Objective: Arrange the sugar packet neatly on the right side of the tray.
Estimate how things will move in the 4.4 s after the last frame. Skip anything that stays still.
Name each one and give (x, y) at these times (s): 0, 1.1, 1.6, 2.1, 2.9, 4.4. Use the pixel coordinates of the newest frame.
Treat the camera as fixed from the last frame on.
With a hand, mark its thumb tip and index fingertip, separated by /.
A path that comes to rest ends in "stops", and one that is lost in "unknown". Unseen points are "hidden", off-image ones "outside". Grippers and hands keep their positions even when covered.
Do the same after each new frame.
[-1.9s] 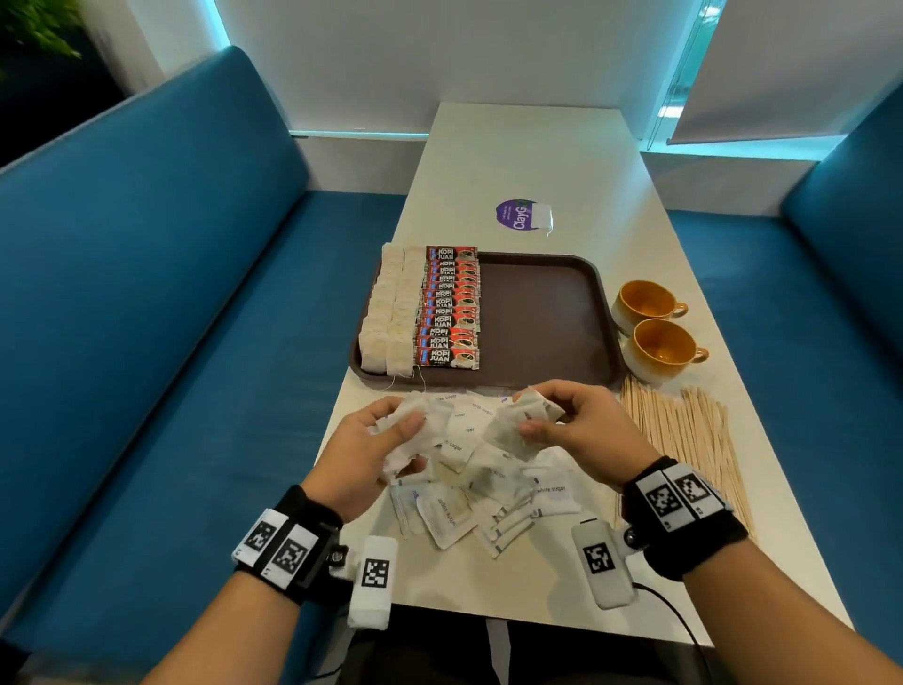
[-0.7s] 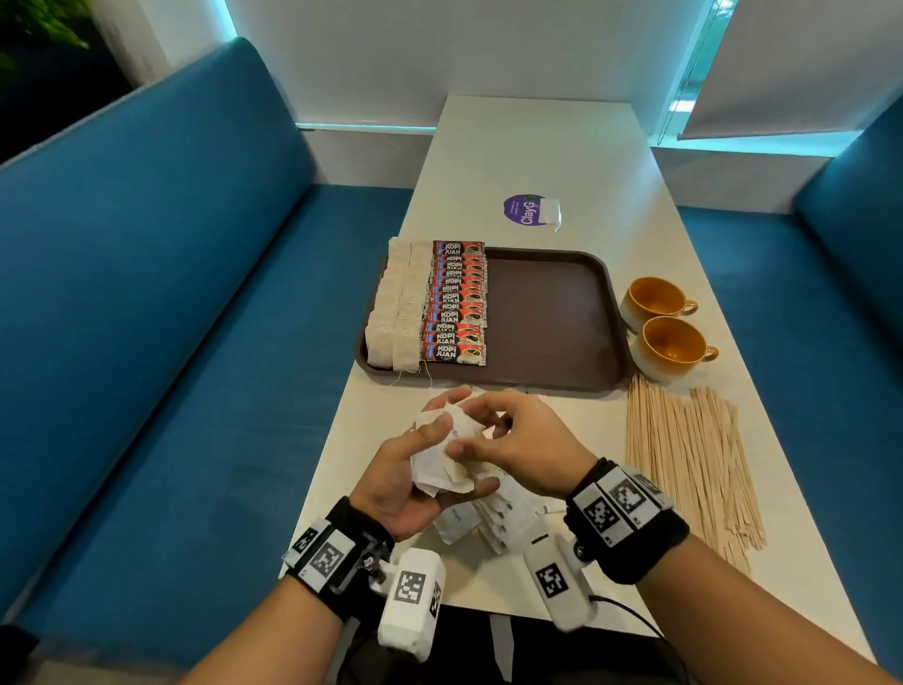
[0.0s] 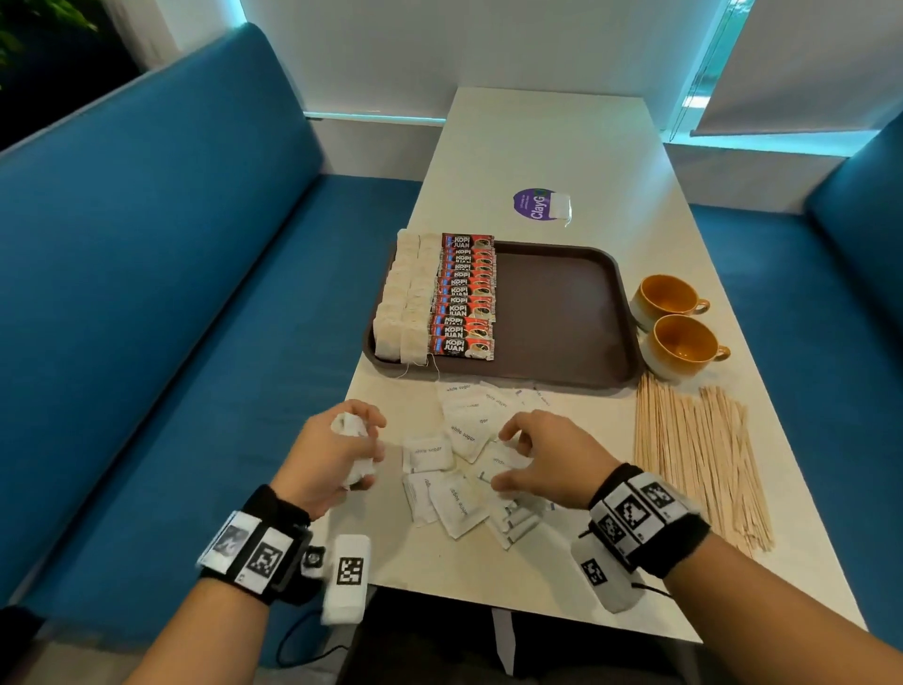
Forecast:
bunch of white sugar packets: (351, 443) (382, 467) (450, 486) (444, 482) (446, 468) (383, 477)
few white sugar packets: hidden (463, 502) (529, 446) (532, 466) (500, 432) hidden
left hand: (381, 449)/(382, 431) (400, 481)/(404, 463) (455, 497)/(452, 458) (448, 511)/(445, 473) (490, 450)/(476, 436) (405, 456)/(410, 435)
right hand: (490, 481)/(501, 438) (471, 509)/(457, 476) (529, 464)/(541, 441) (534, 483)/(541, 463) (503, 443)/(506, 422) (460, 444)/(474, 409)

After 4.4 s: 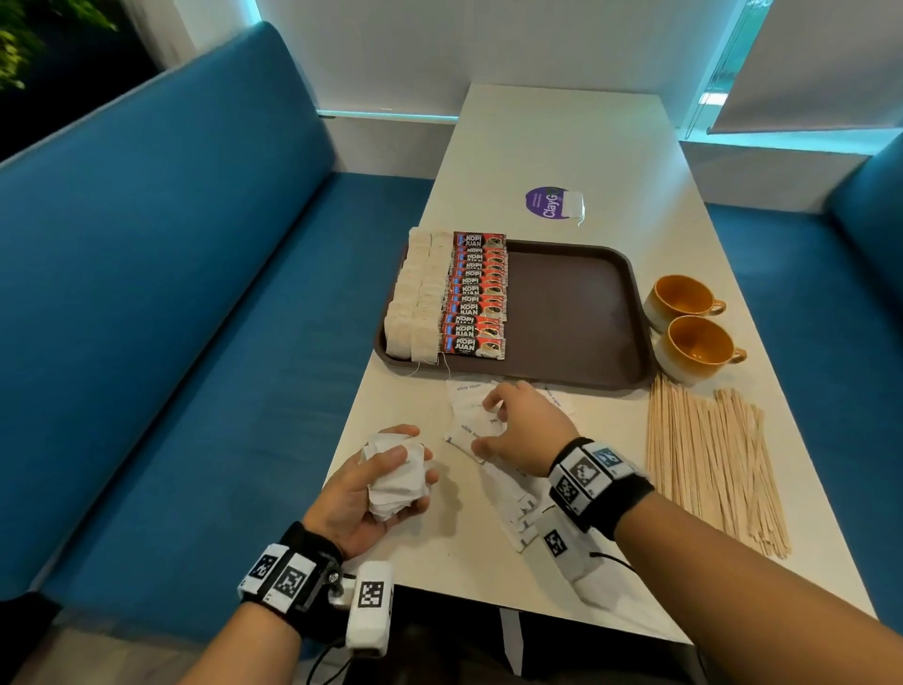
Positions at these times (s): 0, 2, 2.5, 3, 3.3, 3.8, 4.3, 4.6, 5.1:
bunch of white sugar packets: (394, 475) hidden hidden hidden (412, 430) (420, 434) (419, 438) (420, 443) (418, 447)

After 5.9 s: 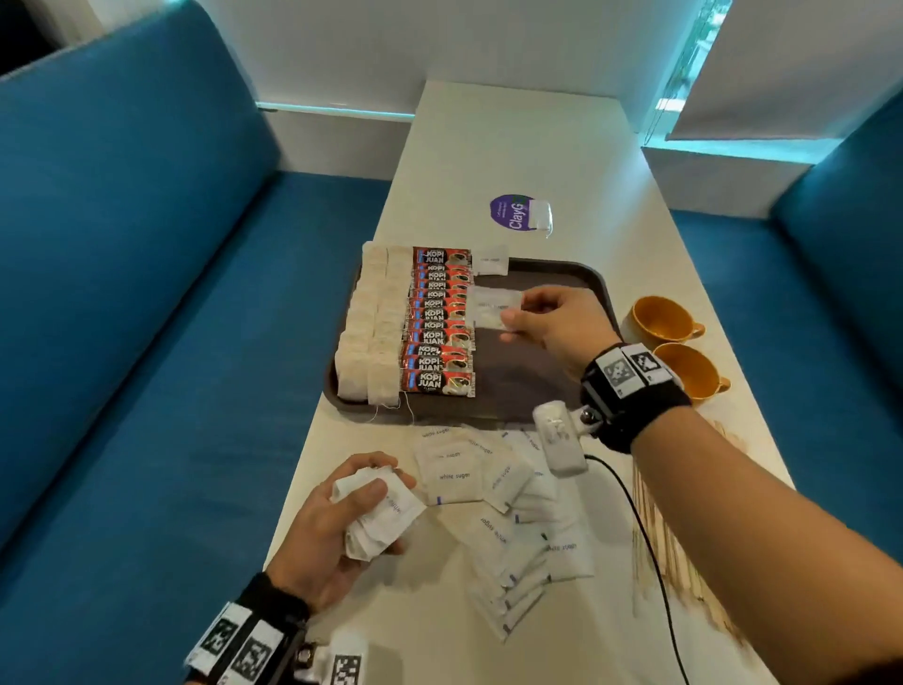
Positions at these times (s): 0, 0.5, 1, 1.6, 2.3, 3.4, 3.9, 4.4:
white sugar packet: (494, 308) (494, 264) stops
white sugar packet: hidden hidden hidden hidden (431, 485) (409, 484) (434, 437) (501, 276)
left hand: (389, 488)/(397, 467) (390, 504)/(391, 481) (383, 441)/(388, 436) (382, 503)/(389, 454) (393, 483)/(395, 465) (403, 508)/(393, 459) (393, 493)/(392, 453) (394, 503)/(398, 456)
right hand: (504, 319)/(510, 312) (504, 268)/(514, 262) (498, 269)/(517, 262) (463, 361)/(477, 367) (446, 485)/(448, 463) (429, 501)/(426, 472) (451, 457)/(450, 426) (511, 288)/(514, 275)

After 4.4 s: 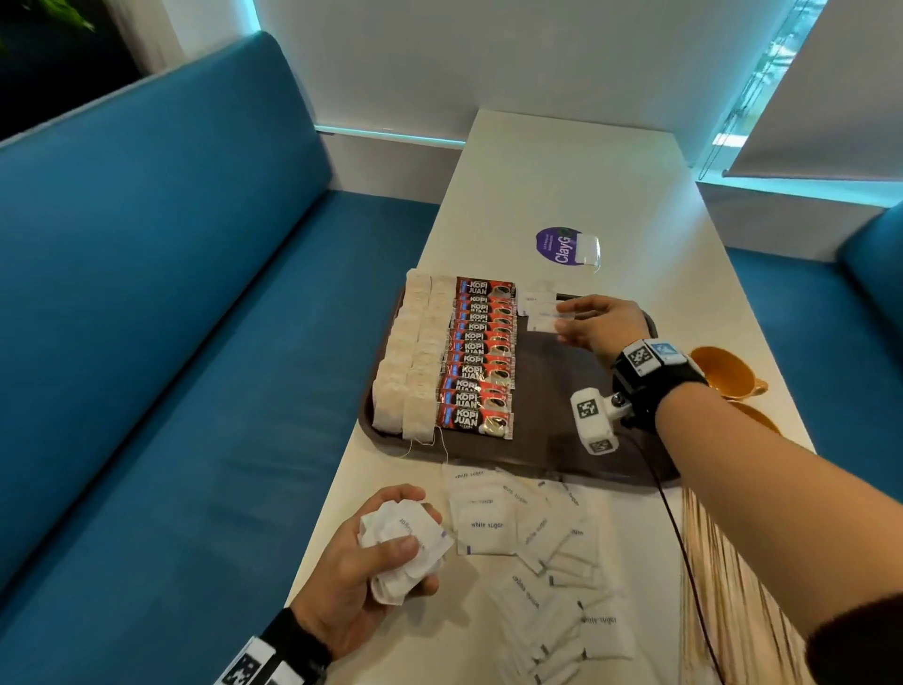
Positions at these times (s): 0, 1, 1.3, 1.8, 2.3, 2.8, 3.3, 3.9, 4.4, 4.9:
bunch of white sugar packets: (402, 548) (407, 548) (410, 557) (413, 568) (402, 574) (401, 564) (403, 567) (407, 564) (413, 551) (407, 550)
white sugar packet: hidden hidden hidden hidden (470, 558) (451, 552) (448, 562) (521, 457) (538, 318) (535, 316)
left hand: (423, 555)/(430, 501) (435, 572)/(434, 505) (437, 568)/(433, 495) (440, 571)/(431, 523) (428, 554)/(434, 515) (435, 561)/(429, 520) (425, 531)/(426, 528) (435, 570)/(435, 514) (442, 575)/(439, 497) (442, 581)/(433, 525)
right hand: (556, 328)/(560, 315) (549, 311)/(552, 302) (513, 389)/(513, 382) (452, 545)/(453, 535) (484, 574)/(475, 551) (476, 554)/(493, 529) (464, 561)/(460, 534) (536, 475)/(540, 452) (548, 330)/(552, 316) (536, 326)/(540, 314)

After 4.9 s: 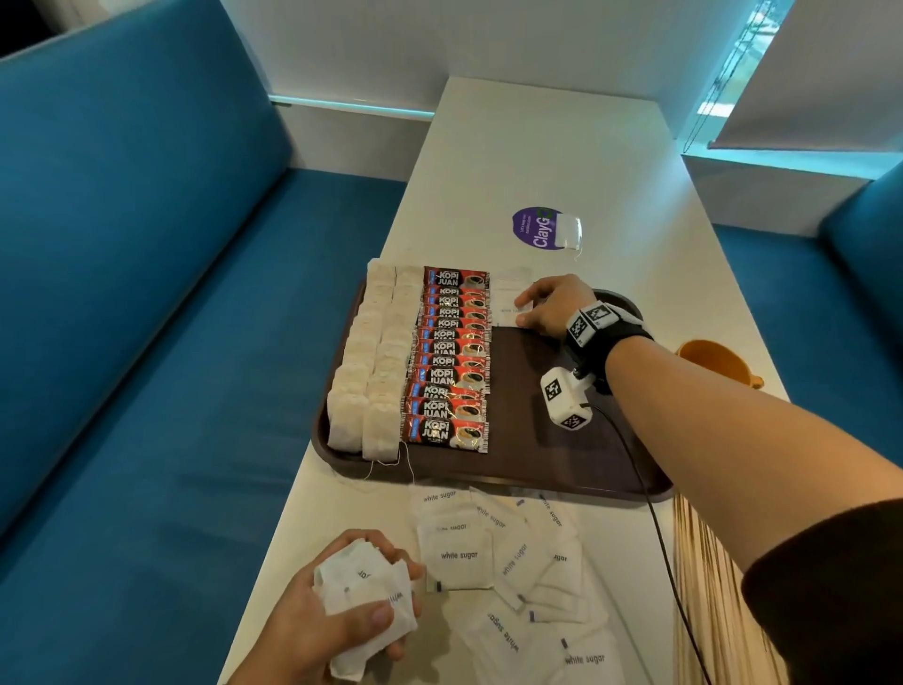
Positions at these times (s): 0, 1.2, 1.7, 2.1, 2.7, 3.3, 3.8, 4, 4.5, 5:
bunch of white sugar packets: (363, 605) outside outside outside outside outside outside (388, 683) (388, 680) outside
white sugar packet: (512, 309) (522, 371) (522, 371) (522, 371) (522, 371) (522, 371) hidden hidden hidden hidden
white sugar packet: hidden hidden (451, 681) outside outside (487, 606) (532, 330) (517, 325) stops
left hand: (399, 653)/(397, 563) outside/(421, 641) outside/(424, 648) outside/(424, 661) outside/(413, 645) outside/(405, 634) outside/(415, 629) outside/(413, 625) outside/(414, 643) outside/(414, 652)
right hand: (513, 320)/(517, 307) outside (475, 671)/(476, 663) (483, 684)/(475, 657) outside/(459, 684) (512, 614)/(509, 584) (544, 338)/(545, 325) (526, 332)/(526, 318) (515, 322)/(521, 314) (532, 449)/(529, 440)

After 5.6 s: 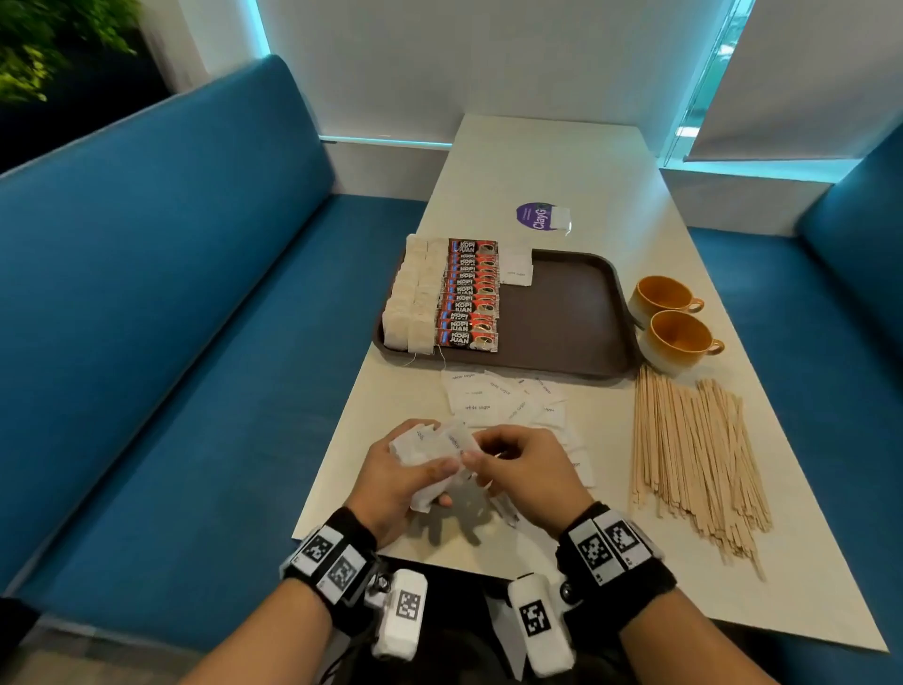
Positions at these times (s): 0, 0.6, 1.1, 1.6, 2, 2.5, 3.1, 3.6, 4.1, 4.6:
bunch of white sugar packets: (432, 459) (425, 460) (423, 463) (432, 472) (425, 453) (428, 446) (429, 437) (429, 450) (427, 462) (424, 472)
white sugar packet: hidden hidden (460, 442) (461, 454) (493, 374) (528, 280) (516, 278) stops
left hand: (461, 459)/(447, 431) (449, 458)/(448, 425) (451, 463)/(443, 424) (441, 434)/(445, 439) (444, 460)/(448, 420) (447, 455)/(448, 420) (450, 461)/(449, 426) (452, 458)/(449, 422) (458, 459)/(445, 433) (428, 428)/(452, 427)
right hand: (467, 455)/(466, 452) (489, 459)/(454, 455) (479, 464)/(478, 445) (479, 474)/(474, 441) (509, 394)/(509, 362) (536, 291)/(536, 279) (519, 284)/(520, 274) (528, 311)/(527, 308) (459, 459)/(460, 447) (483, 461)/(468, 446)

